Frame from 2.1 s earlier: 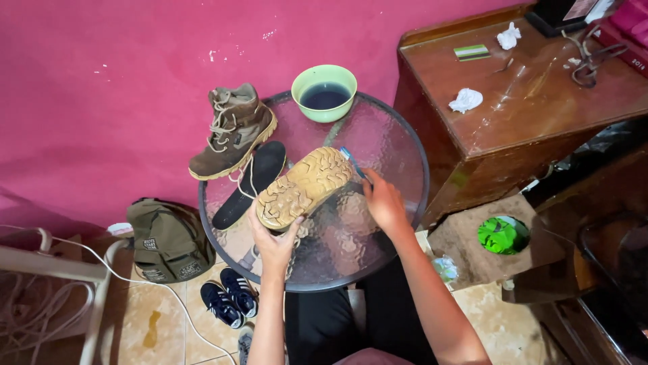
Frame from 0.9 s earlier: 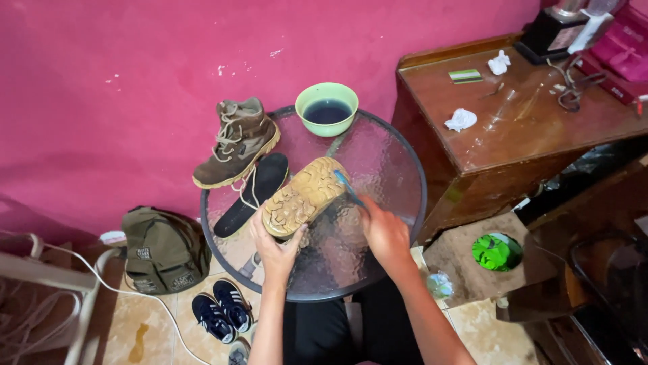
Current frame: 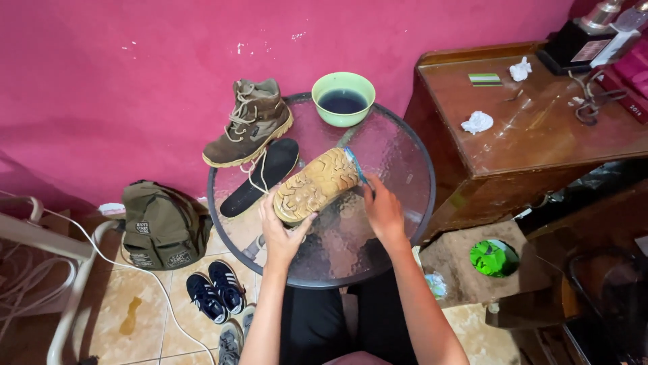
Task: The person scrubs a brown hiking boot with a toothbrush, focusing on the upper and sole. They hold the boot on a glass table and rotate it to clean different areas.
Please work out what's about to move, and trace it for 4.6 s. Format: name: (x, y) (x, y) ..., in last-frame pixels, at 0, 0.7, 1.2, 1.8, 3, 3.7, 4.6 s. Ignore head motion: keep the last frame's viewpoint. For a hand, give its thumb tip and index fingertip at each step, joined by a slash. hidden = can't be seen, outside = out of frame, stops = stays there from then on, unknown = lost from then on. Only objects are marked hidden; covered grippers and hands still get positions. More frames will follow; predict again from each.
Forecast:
blue toothbrush: (359, 170) (358, 172) (353, 169) (355, 177) (347, 202) (363, 197) (361, 186)
right hand: (364, 187)/(360, 176) (364, 190)/(361, 179) (359, 191)/(356, 178) (363, 205)/(363, 188) (358, 227)/(352, 209) (372, 223)/(368, 203) (371, 209)/(366, 194)

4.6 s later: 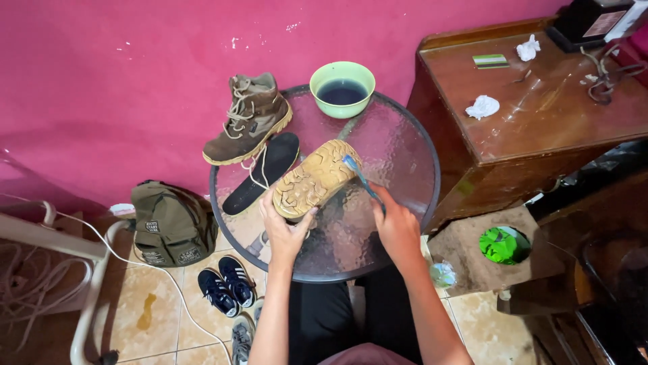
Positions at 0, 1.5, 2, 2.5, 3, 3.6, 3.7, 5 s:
brown hiking boot with tan sole: (316, 179) (309, 178) (308, 177) (304, 181) (297, 184) stops
blue toothbrush: (362, 179) (366, 176) (357, 179) (338, 191) (324, 202) (352, 181) (335, 193) (326, 202)
left hand: (317, 210)/(275, 184) (310, 204)/(269, 181) (311, 205)/(268, 177) (303, 191)/(265, 174) (279, 180)/(259, 181) (280, 189)/(260, 188) stops
right hand: (373, 202)/(368, 187) (378, 200)/(375, 185) (364, 207)/(365, 193) (341, 221)/(348, 206) (328, 225)/(331, 213) (355, 204)/(355, 187) (339, 213)/(344, 203) (336, 222)/(335, 210)

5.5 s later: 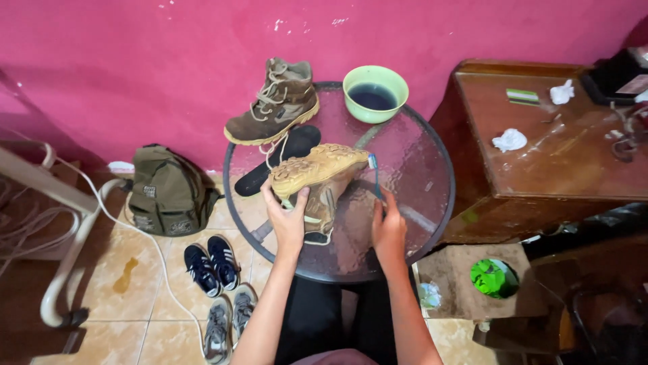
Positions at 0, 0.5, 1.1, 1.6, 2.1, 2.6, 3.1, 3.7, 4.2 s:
brown hiking boot with tan sole: (318, 180) (316, 177) (324, 170) (328, 179) stops
blue toothbrush: (377, 177) (370, 172) (360, 186) (375, 197) (371, 202) (392, 179) (359, 223) (356, 229) (350, 240)
left hand: (307, 187)/(273, 174) (307, 185)/(274, 173) (335, 199)/(301, 167) (320, 223)/(326, 192) (314, 220)/(325, 206) (323, 226)/(338, 212) (317, 230)/(332, 211) (308, 225)/(321, 213) (304, 222)/(314, 211)
right hand: (378, 203)/(379, 188) (366, 197)/(370, 183) (368, 217)/(369, 204) (379, 213)/(377, 199) (381, 216)/(377, 207) (401, 200)/(396, 186) (375, 240)/(365, 225) (373, 247)/(367, 230) (365, 256)/(359, 238)

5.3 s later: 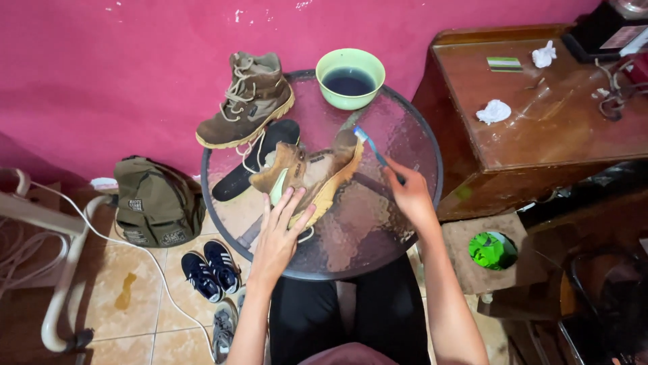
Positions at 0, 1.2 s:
blue toothbrush: (377, 152) (350, 216)
left hand: (298, 224)/(316, 205) (304, 228)/(325, 216)
right hand: (385, 169)/(381, 158) (363, 232)/(356, 220)

